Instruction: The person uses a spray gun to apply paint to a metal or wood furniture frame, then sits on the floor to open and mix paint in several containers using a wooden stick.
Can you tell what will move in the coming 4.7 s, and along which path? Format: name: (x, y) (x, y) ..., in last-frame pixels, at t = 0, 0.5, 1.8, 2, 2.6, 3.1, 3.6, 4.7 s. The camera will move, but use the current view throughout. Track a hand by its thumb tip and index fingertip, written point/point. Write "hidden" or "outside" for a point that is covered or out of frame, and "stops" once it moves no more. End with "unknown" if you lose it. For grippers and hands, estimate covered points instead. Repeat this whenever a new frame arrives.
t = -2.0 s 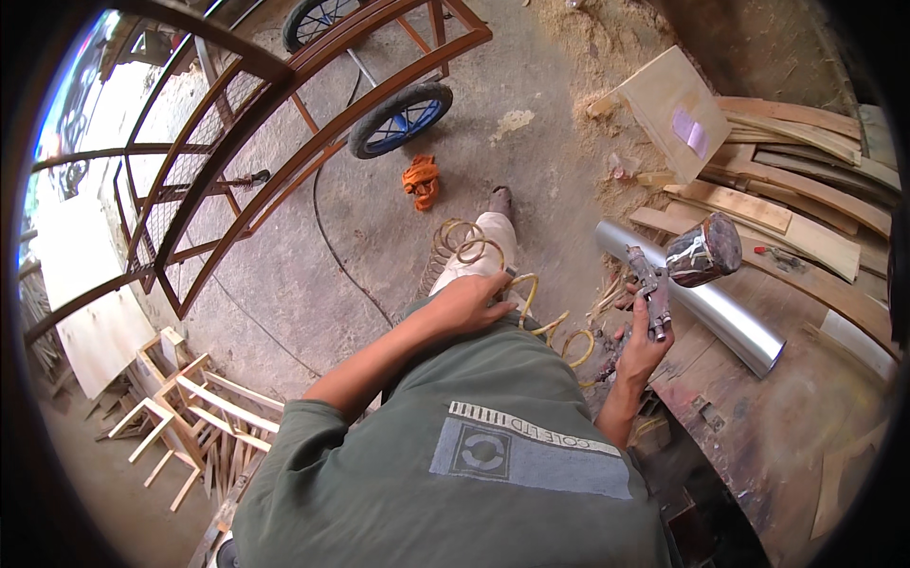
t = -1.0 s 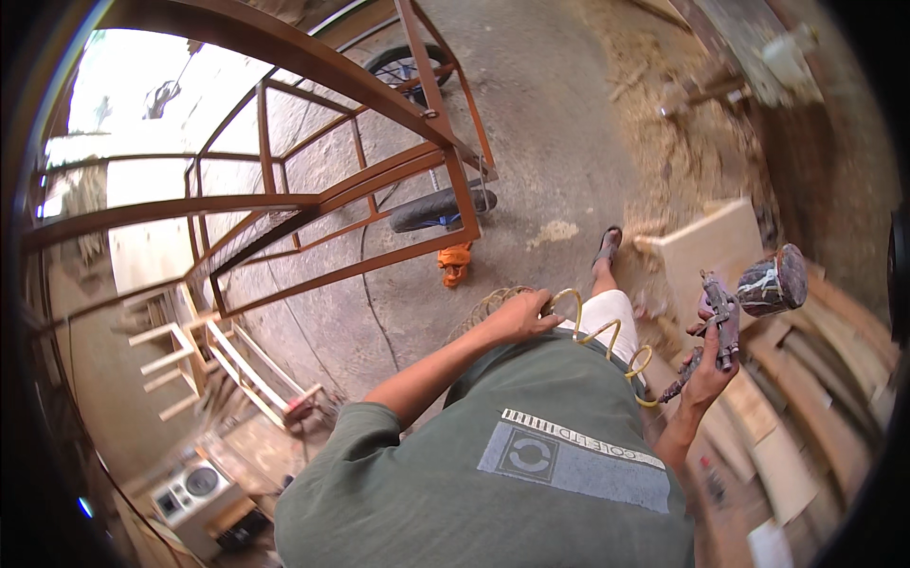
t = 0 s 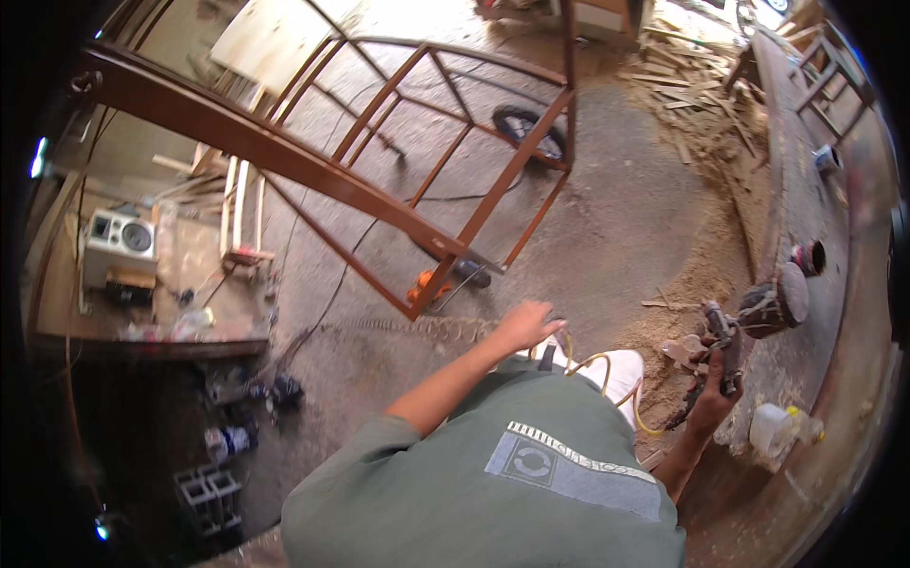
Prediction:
metal spray gun with paint cup: (739, 324) (713, 213) (812, 171) (824, 169) (804, 210) (803, 237) (806, 297) (798, 342)
yellow coiled air hose: (491, 331) (520, 331) (586, 343) (575, 358) (587, 370) (777, 301) (785, 318) (757, 335)
round gray spray cup lid: (792, 294) (727, 155) (797, 136) (810, 140) (794, 166) (777, 191) (817, 261) (774, 279)
left hand: (563, 326)/(546, 318) (546, 351)/(526, 351) (680, 303)/(669, 305) (674, 295)/(662, 300) (652, 311)/(637, 320) (774, 209)/(763, 188) (843, 286)/(853, 251) (797, 292)/(795, 270)
right hand: (715, 353)/(715, 345) (715, 252)/(709, 239) (751, 226)/(741, 206) (755, 220)/(746, 201) (778, 230)/(772, 211) (800, 279)/(800, 260) (800, 320)/(801, 306) (790, 351)/(789, 350)

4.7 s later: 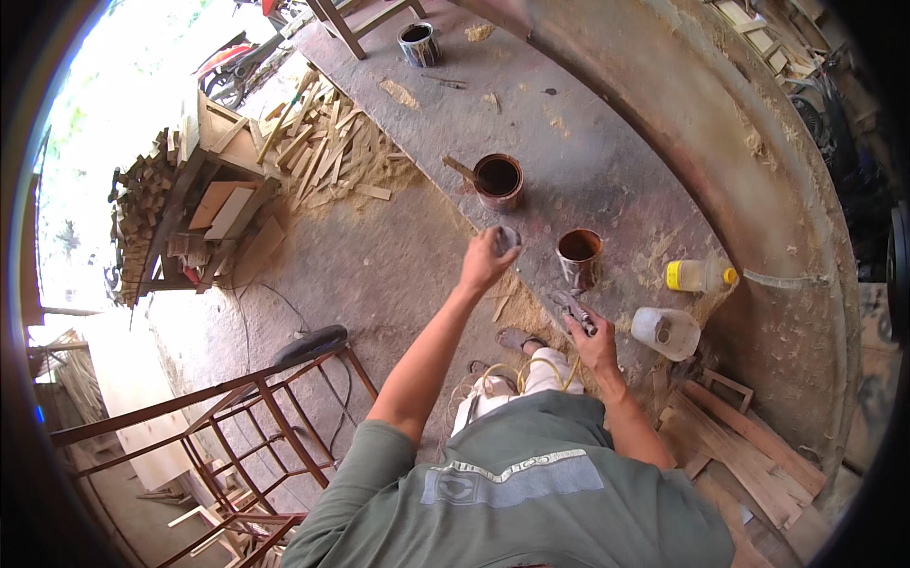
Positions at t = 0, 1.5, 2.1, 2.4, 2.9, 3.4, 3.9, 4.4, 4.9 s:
metal spray gun with paint cup: (574, 287) (603, 238) (602, 228) hidden hidden hidden hidden hidden hidden
yellow coiled air hose: (512, 376) (496, 393) outside stops
round gray spray cup lid: (505, 241) (526, 218) hidden hidden hidden hidden hidden hidden hidden
open brown-stained mixing can: (498, 180) (376, 366) (460, 540) (491, 567) outside outside outside outside outside
wooden stirring stick: (462, 170) (341, 398) (460, 565) outside outside outside outside outside outside
left hand: (521, 248)/(499, 226) (364, 379)/(355, 364) (463, 548)/(460, 548) outside outside outside outside outside outside
right hand: (570, 318)/(575, 304) (591, 252)/(594, 248) (563, 249)/(607, 239) (481, 342)/(492, 314) (441, 477)/(433, 469) outside outside outside outside

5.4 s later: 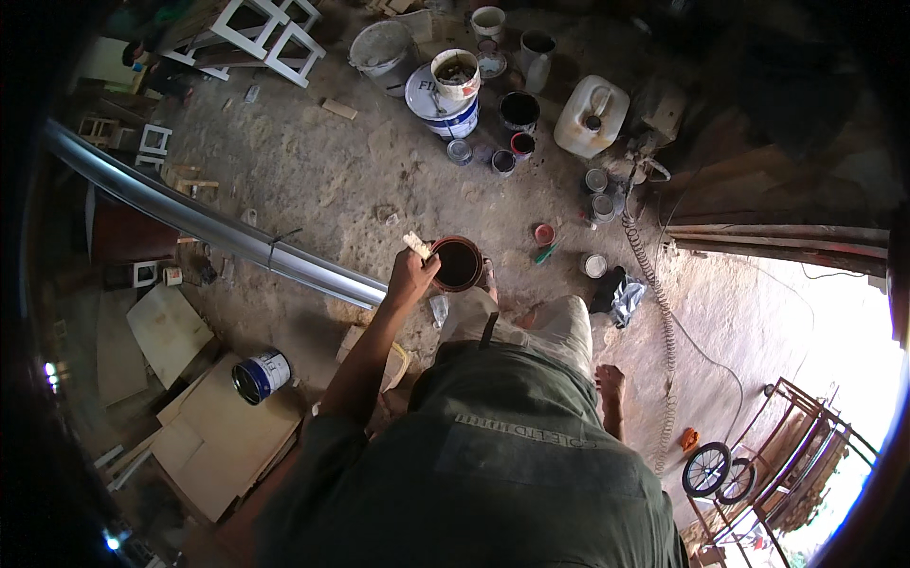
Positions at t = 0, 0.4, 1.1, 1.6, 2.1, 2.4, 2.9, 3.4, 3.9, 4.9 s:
open brown-stained mixing can: (455, 264) (500, 232) (539, 188) stops
wooden stirring stick: (418, 247) (482, 207) (536, 170) stops
green-handled screwdriver: (545, 254) (545, 254) (549, 257) (568, 256) (541, 225) (533, 222) (523, 217) (522, 220) (528, 229) (531, 248)
small blue can of orange-brown paint: (459, 152) (459, 152) (459, 152) (459, 152) (468, 151) (465, 151) (476, 166) stops
silver can lid with orange underside: (458, 149) (458, 149) (458, 149) (458, 149) (467, 146) (463, 145) (476, 161) (473, 163) (431, 105) (443, 105)
left hand: (439, 257)/(430, 259) (488, 225)/(481, 222) (536, 182)/(530, 183) (529, 190)/(525, 177) (470, 159)/(457, 134) (467, 158)/(454, 135) (477, 173)/(465, 146) (479, 175)/(466, 150) (408, 109)/(414, 98) (484, 176)/(466, 163)
right hand: (598, 367)/(602, 365) (542, 328)/(546, 321) (544, 270)/(545, 261) (555, 262)/(560, 260) (543, 234)/(544, 222) (534, 233)/(536, 220) (527, 229)/(528, 216) (525, 230)/(526, 218) (529, 241)/(531, 231) (533, 256)/(536, 245)

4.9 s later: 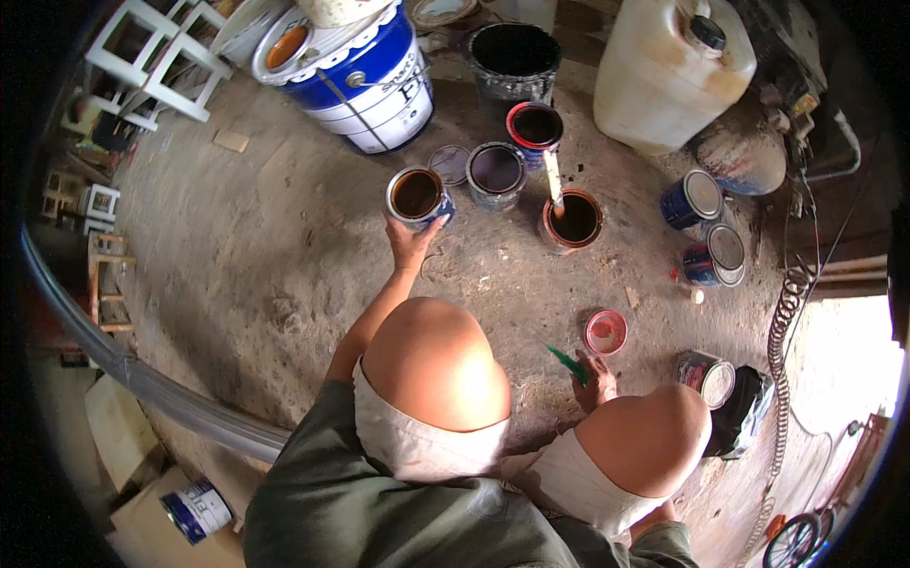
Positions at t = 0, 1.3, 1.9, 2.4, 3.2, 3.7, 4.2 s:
green-handled screwdriver: (567, 361) (549, 379) (552, 378) (553, 378) (622, 281) (620, 269) (621, 259)
small blue can of orange-brown paint: (419, 200) (558, 199) (566, 199) (566, 198) (556, 205) stops
left hand: (444, 219)/(401, 196) (525, 224)/(520, 153) (527, 223)/(537, 152) (533, 224)/(527, 150) (534, 240)/(521, 161) (529, 242)/(528, 163) (531, 243)/(531, 164)
right hand: (573, 376)/(577, 352) (559, 395)/(565, 374) (562, 395)/(569, 374) (564, 395)/(571, 374) (636, 322)/(644, 294) (646, 313)/(644, 283) (640, 300)/(629, 269)

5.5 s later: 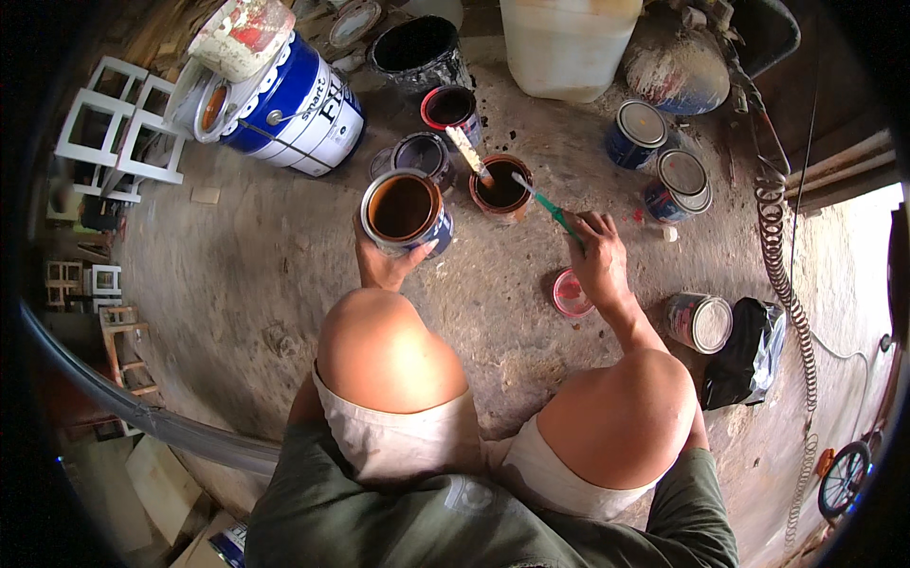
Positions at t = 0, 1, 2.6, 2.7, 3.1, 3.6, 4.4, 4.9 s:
green-handled screwdriver: (550, 207) (505, 282) (530, 292) (525, 293) (529, 297) (526, 296) (520, 294) (500, 313)
small blue can of orange-brown paint: (405, 213) (355, 212) stops
silver can lid with orange underside: (213, 106) (213, 106) (300, 185) (311, 194) (338, 214) (350, 201) (351, 204) (345, 208)
left hand: (429, 245)/(384, 197) (390, 226)/(348, 212) (322, 197)/(285, 167) (330, 198)/(292, 172) (358, 217)/(316, 203) (369, 224)/(338, 209) (398, 241)/(361, 199) (429, 237)/(402, 201)
right hand: (573, 239)/(562, 214) (525, 302)/(522, 286) (550, 320)/(552, 302) (548, 320)/(550, 302) (546, 325)/(549, 308) (541, 322)/(544, 306) (534, 319)/(534, 305) (532, 310)/(531, 288)

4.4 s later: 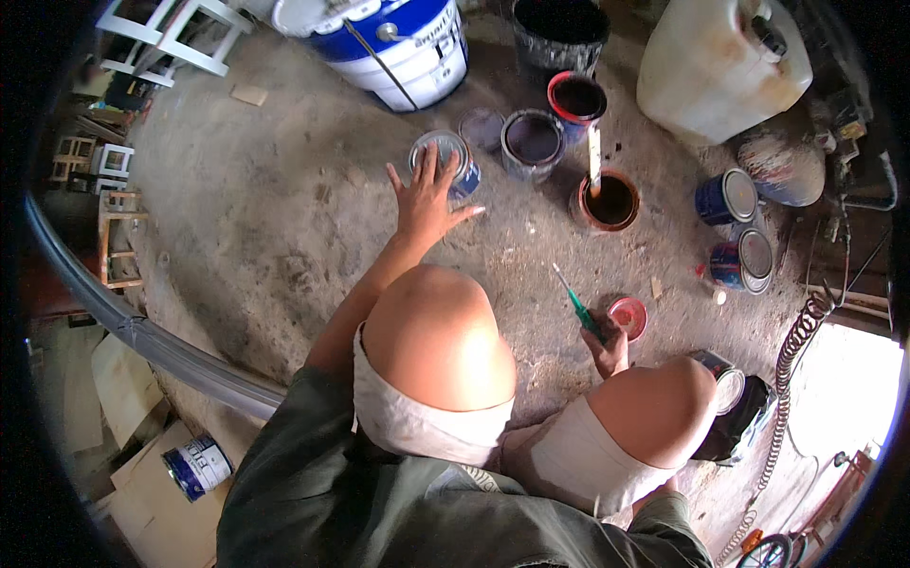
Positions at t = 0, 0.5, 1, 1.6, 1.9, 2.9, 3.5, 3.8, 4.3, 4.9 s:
open brown-stained mixing can: (607, 202) (607, 202) (601, 204) (604, 206) (605, 208) (626, 233) (642, 236) (638, 237) (637, 249) (630, 264)
wooden stirring stick: (594, 159) (594, 159) (594, 159) (587, 158) (589, 161) (609, 178) (625, 176) (621, 179) (622, 189) (610, 210)
green-handled screwdriver: (579, 307) (557, 320) (558, 332) stops
large white plastic jerrycan: (719, 68) (719, 68) (719, 68) (719, 68) (719, 68) (724, 58) (730, 68) (729, 74) (726, 108) (707, 134)
black screw cap: (768, 35) (768, 35) (759, 34) (757, 32) (762, 37) (769, 20) (763, 57) (753, 67) (752, 110) (726, 136)
left hand: (475, 214)/(451, 156) (523, 226)/(509, 180) (592, 240)/(573, 182) (599, 188)/(582, 187) (596, 191)/(586, 189) (614, 215)/(603, 214) (626, 213)/(612, 211) (623, 215)/(606, 214) (621, 226)/(608, 227) (615, 240)/(603, 245)
right hand: (580, 334)/(583, 319) (582, 324)/(589, 304) (766, 42)/(779, 39) (755, 44)/(748, 18) (768, 53)/(751, 12) (760, 10)/outside (764, 37)/(757, 37) (756, 50)/(749, 49) (744, 96)/(741, 94) (712, 129)/(717, 124)

